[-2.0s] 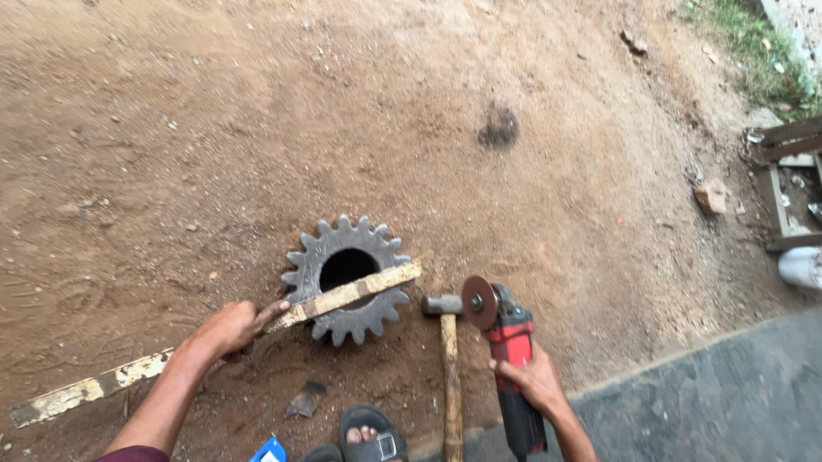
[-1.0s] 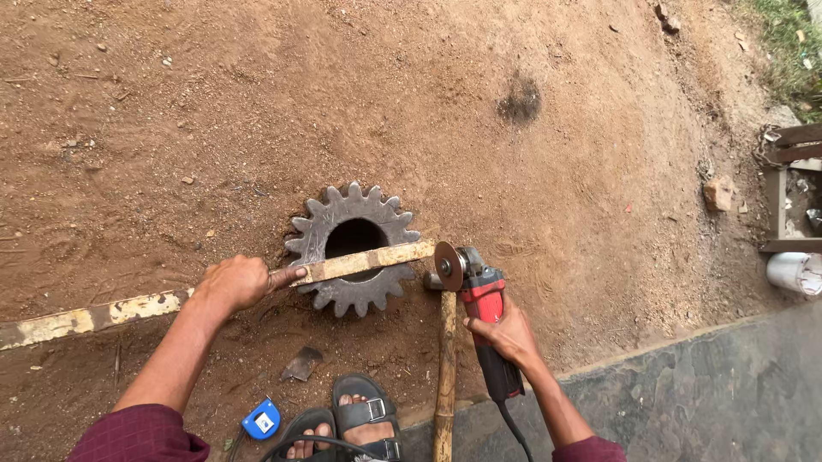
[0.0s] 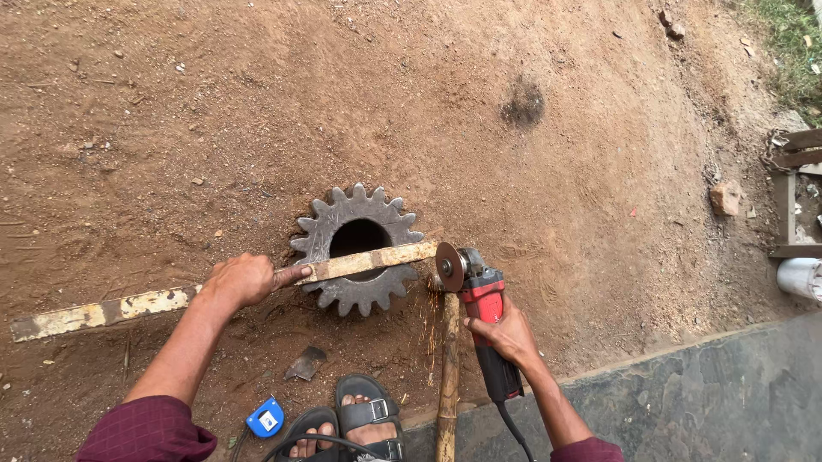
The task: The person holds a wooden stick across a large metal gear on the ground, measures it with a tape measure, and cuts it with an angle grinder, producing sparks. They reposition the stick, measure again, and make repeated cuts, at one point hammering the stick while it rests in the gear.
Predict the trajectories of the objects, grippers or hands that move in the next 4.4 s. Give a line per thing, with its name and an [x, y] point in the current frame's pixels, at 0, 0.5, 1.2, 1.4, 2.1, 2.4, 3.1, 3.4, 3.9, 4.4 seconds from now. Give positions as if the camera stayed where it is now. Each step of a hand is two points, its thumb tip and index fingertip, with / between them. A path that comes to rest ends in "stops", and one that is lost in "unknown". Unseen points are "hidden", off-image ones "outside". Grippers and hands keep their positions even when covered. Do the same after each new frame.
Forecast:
long flat bar with peeling cream paint: [234, 286] [234, 283] [235, 284] [234, 286] [236, 282] [240, 278] [242, 275] [249, 273] stops
red and black angle grinder: [484, 309] [484, 305] [487, 307] [486, 308] [483, 301] [486, 300] [488, 287] stops
left hand: [305, 273]/[262, 297] [306, 269]/[262, 293] [305, 271]/[258, 295] [307, 271]/[260, 293] [309, 268]/[264, 292] [314, 266]/[270, 288] [319, 261]/[273, 283] [320, 258]/[272, 283] [320, 258]/[273, 272] [321, 260]/[274, 275]
right hand: [467, 322]/[487, 302] [469, 317]/[488, 299] [470, 320]/[490, 303] [470, 321]/[490, 303] [466, 313]/[490, 293] [469, 310]/[488, 290] [472, 296]/[487, 280] [471, 295]/[487, 282] [471, 300]/[485, 284] [474, 303]/[491, 285]

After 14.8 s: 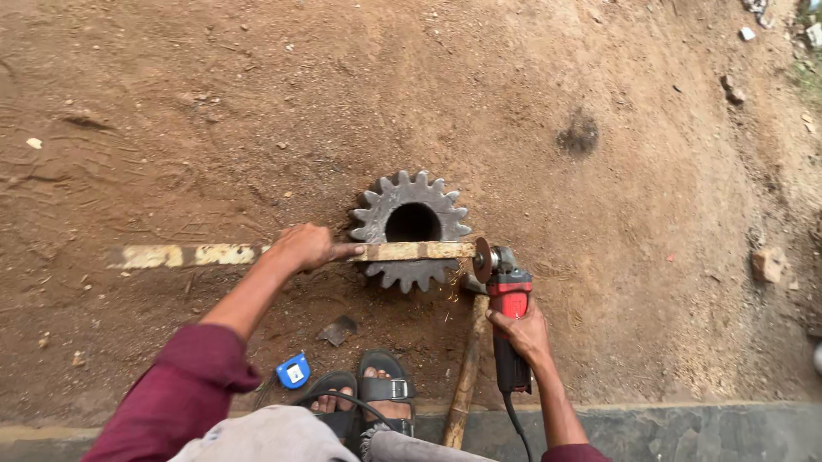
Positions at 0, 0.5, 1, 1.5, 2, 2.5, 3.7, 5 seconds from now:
long flat bar with peeling cream paint: [301, 254] [293, 277] [290, 275] [358, 263] stops
red and black angle grinder: [510, 307] [518, 313] [508, 330] [547, 374] [585, 352] [582, 365] outside outside
blue tape measure: [293, 371] [293, 371] [293, 371] [293, 371] [293, 371] [293, 371] [287, 361] [385, 340]
small white chalk stick: hidden hidden hidden outside outside outside outside [431, 326]
left hand: [368, 250]/[318, 262] [314, 275]/[312, 268] [316, 275]/[309, 270] [344, 291]/[346, 265] [549, 447]/[573, 414] [534, 439]/[509, 351] [287, 336]/[249, 327] [398, 363]/[394, 301]
right hand: [491, 315]/[513, 301] [493, 322]/[540, 293] [490, 347]/[530, 305] [526, 368]/[533, 367] [592, 343]/[570, 348] [578, 340]/[555, 330] outside [406, 340]/[412, 321]

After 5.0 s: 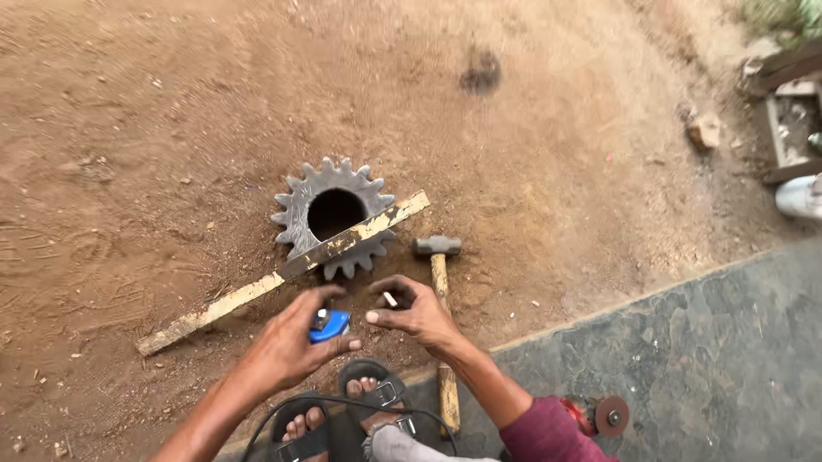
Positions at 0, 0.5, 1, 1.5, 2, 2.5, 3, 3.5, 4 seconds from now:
long flat bar with peeling cream paint: [290, 269] [290, 269] [290, 269] [342, 254] [344, 247] [334, 253] [347, 253] stops
blue tape measure: [329, 326] [258, 298] [280, 289] [283, 291] [280, 262] [280, 263] hidden hidden hidden
small white chalk stick: [389, 299] hidden hidden hidden hidden hidden [407, 232] stops
left hand: [361, 343]/[345, 288] [285, 296]/[266, 295] [295, 289]/[282, 289] [305, 291]/[287, 274] [295, 274]/[286, 271] [287, 274]/[282, 273] [290, 273]/[292, 267] stops
right hand: [370, 321]/[373, 301] [432, 230]/[435, 227] [375, 245]/[373, 254] [448, 221]/[439, 221] [459, 239]/[459, 221] [451, 221]/[444, 196] [405, 234]/[405, 230] [398, 231]/[400, 228] [396, 225]/[398, 224]

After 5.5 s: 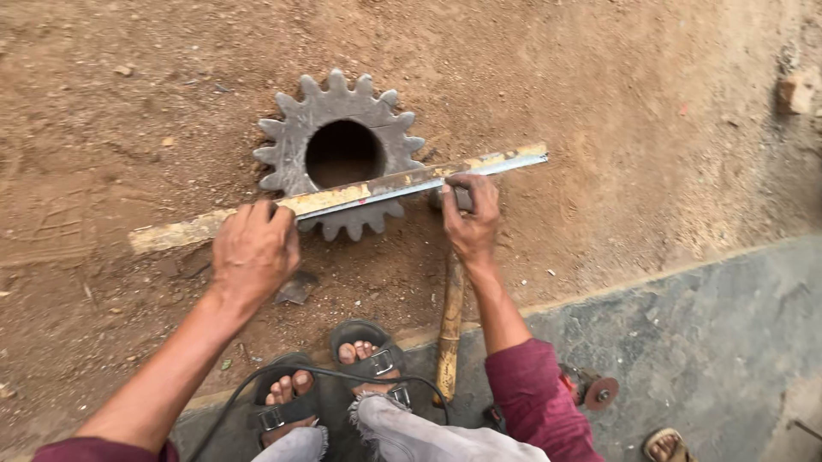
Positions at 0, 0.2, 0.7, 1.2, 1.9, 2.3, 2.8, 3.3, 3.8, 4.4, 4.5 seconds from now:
long flat bar with peeling cream paint: [344, 195] [344, 196] [344, 196] [344, 196] [344, 196] [344, 196] [344, 196] [344, 196] [344, 196] [365, 184] [362, 183]
blue tape measure: hidden hidden hidden hidden [276, 201] [295, 264] [279, 282] [265, 297] stops
small white chalk stick: hidden [438, 188] [426, 193] [427, 191] [428, 192] [422, 184] [417, 173] [420, 186] [423, 193] [352, 281] [352, 281]
left hand: [288, 225]/[281, 224] [285, 215]/[277, 217] [284, 221]/[277, 222] [284, 220]/[279, 222] [289, 198]/[285, 205] [315, 247]/[300, 221] [300, 259]/[296, 242] [277, 234]/[249, 195] [272, 234]/[248, 197] [259, 222]/[244, 188] [245, 240]/[234, 220]
right hand: [442, 185]/[447, 178] [418, 181]/[417, 179] [409, 186]/[414, 184] [411, 182]/[416, 182] [412, 180]/[417, 180] [415, 173]/[416, 171] [410, 163]/[410, 161] [410, 174]/[412, 174] [415, 178]/[417, 182] [426, 300]/[443, 278] [490, 340]/[506, 347]

